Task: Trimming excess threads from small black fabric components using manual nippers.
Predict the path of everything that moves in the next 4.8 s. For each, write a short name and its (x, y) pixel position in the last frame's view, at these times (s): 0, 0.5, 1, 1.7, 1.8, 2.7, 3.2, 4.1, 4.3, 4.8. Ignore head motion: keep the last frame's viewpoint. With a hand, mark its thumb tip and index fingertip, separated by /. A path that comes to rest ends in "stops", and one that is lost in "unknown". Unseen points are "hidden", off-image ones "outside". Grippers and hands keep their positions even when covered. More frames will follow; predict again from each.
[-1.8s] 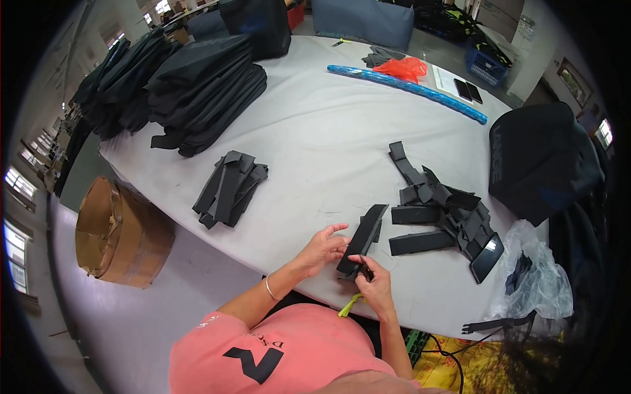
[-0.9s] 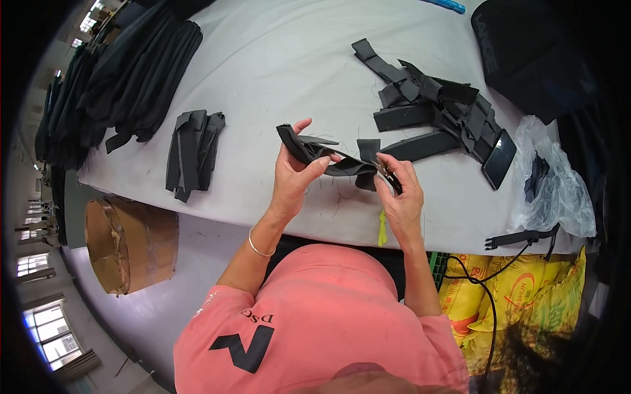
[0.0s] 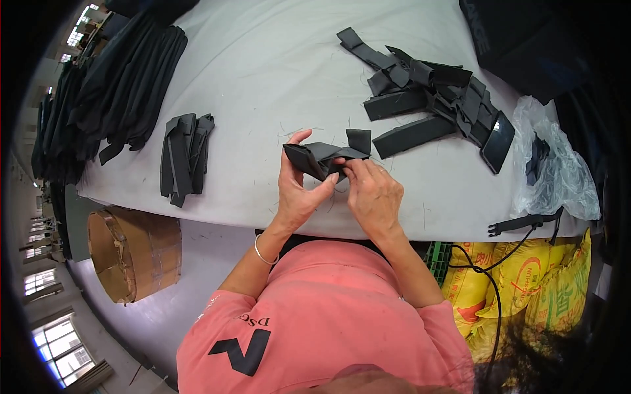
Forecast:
black fabric strap piece: (325, 158) (319, 150) (328, 189) (331, 207) (333, 211) (332, 194) (337, 188) (338, 190) (340, 189) (342, 196)
thread nippers with yellow ribbon: (369, 169) (360, 169) (367, 159) (363, 158) (360, 167) (348, 203) (363, 183) (362, 183) (375, 177) (374, 165)
left hand: (334, 178)/(308, 131) (326, 159)/(296, 115) (330, 171)/(323, 137) (335, 190)/(340, 162) (339, 194)/(343, 166) (334, 178)/(330, 175) (341, 185)/(343, 156) (340, 191)/(347, 158) (339, 192)/(339, 156) (338, 198)/(345, 189)
right hand: (350, 170)/(351, 168) (362, 169)/(358, 162) (365, 162)/(361, 150) (353, 169)/(358, 150) (350, 172)/(356, 160) (349, 199)/(342, 188) (359, 186)/(357, 176) (359, 183)/(357, 175) (367, 178)/(365, 170) (361, 165)/(364, 163)

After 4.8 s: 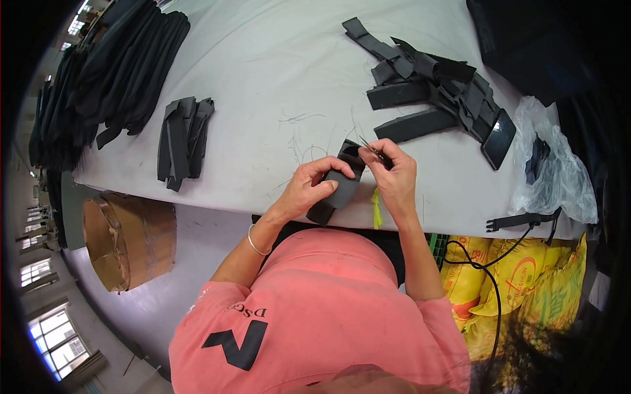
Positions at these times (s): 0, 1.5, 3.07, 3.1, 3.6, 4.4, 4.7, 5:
black fabric strap piece: (341, 183) (337, 170) (347, 161) (348, 162) (348, 170) (344, 163) (345, 158) (350, 158)
thread nippers with yellow ribbon: (375, 154) (377, 157) (382, 147) (381, 147) (368, 151) (374, 153) (374, 148) (393, 155)
left hand: (337, 185)/(345, 177) (331, 180)/(339, 145) (338, 143)/(338, 160) (339, 144)/(339, 161) (341, 152)/(337, 169) (334, 145)/(333, 164) (334, 142)/(333, 163) (337, 143)/(334, 169)
right hand: (362, 153)/(364, 151) (364, 160)/(367, 145) (376, 151)/(377, 132) (377, 151)/(376, 132) (375, 154)/(369, 143) (378, 160)/(379, 145) (380, 156)/(379, 138) (384, 161)/(367, 136)

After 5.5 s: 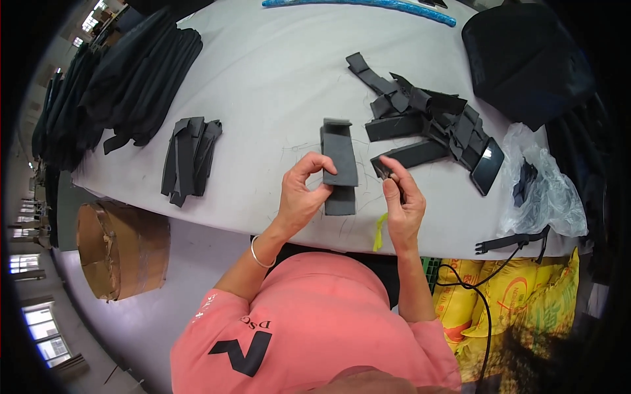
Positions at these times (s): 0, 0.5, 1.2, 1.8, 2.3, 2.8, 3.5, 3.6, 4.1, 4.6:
black fabric strap piece: (339, 165) (335, 163) (337, 169) (334, 169) (334, 170) (340, 175) (342, 176) (343, 175) (345, 179) (338, 167)
thread nippers with yellow ribbon: (385, 171) (365, 196) (364, 193) (347, 209) (366, 196) (369, 188) (355, 188) (355, 187) (347, 188) (357, 183)
left hand: (328, 183)/(330, 172) (331, 185)/(322, 180) (332, 192)/(327, 184) (325, 179)/(322, 170) (329, 184)/(326, 172) (332, 186)/(329, 178) (338, 193)/(337, 185) (338, 193)/(338, 185) (337, 196)/(337, 188) (338, 204)/(339, 192)
right hand: (382, 181)/(383, 162) (360, 197)/(359, 188) (353, 193)/(354, 184) (349, 214)/(339, 201) (354, 198)/(352, 185) (363, 189)/(363, 179) (351, 188)/(353, 182) (352, 188)/(354, 182) (349, 190)/(351, 184) (339, 187)/(356, 164)

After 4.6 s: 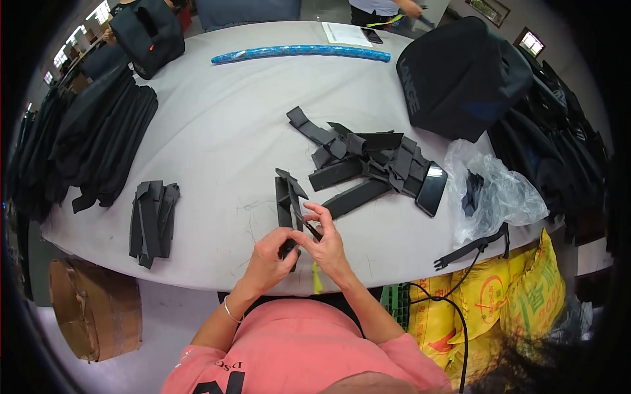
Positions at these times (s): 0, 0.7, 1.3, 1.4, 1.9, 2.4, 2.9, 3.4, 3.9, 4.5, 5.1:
black fabric strap piece: (289, 215) (302, 232) (295, 232) (296, 232) (297, 234) (297, 234) (296, 234) (293, 236) (291, 235) (289, 233) (279, 239)
thread nippers with yellow ribbon: (309, 228) (329, 227) (326, 245) (330, 247) (321, 249) (324, 250) (318, 252) (319, 252) (320, 246) (313, 247) (301, 257)
left hand: (294, 249)/(293, 237) (300, 226)/(288, 206) (299, 232)/(291, 214) (300, 233)/(292, 216) (300, 233)/(291, 217) (301, 233)/(291, 217) (298, 235)/(290, 217) (296, 238)/(290, 218) (294, 235)/(288, 217) (295, 233)/(284, 216) (278, 238)/(269, 218)
right hand: (292, 234)/(305, 210) (309, 237)/(310, 218) (322, 247)/(322, 235) (326, 251)/(325, 240) (325, 251)/(323, 245) (327, 253)/(325, 248) (322, 254)/(321, 249) (321, 254)/(319, 248) (324, 253)/(304, 245) (311, 255)/(294, 242) (304, 260)/(307, 253)

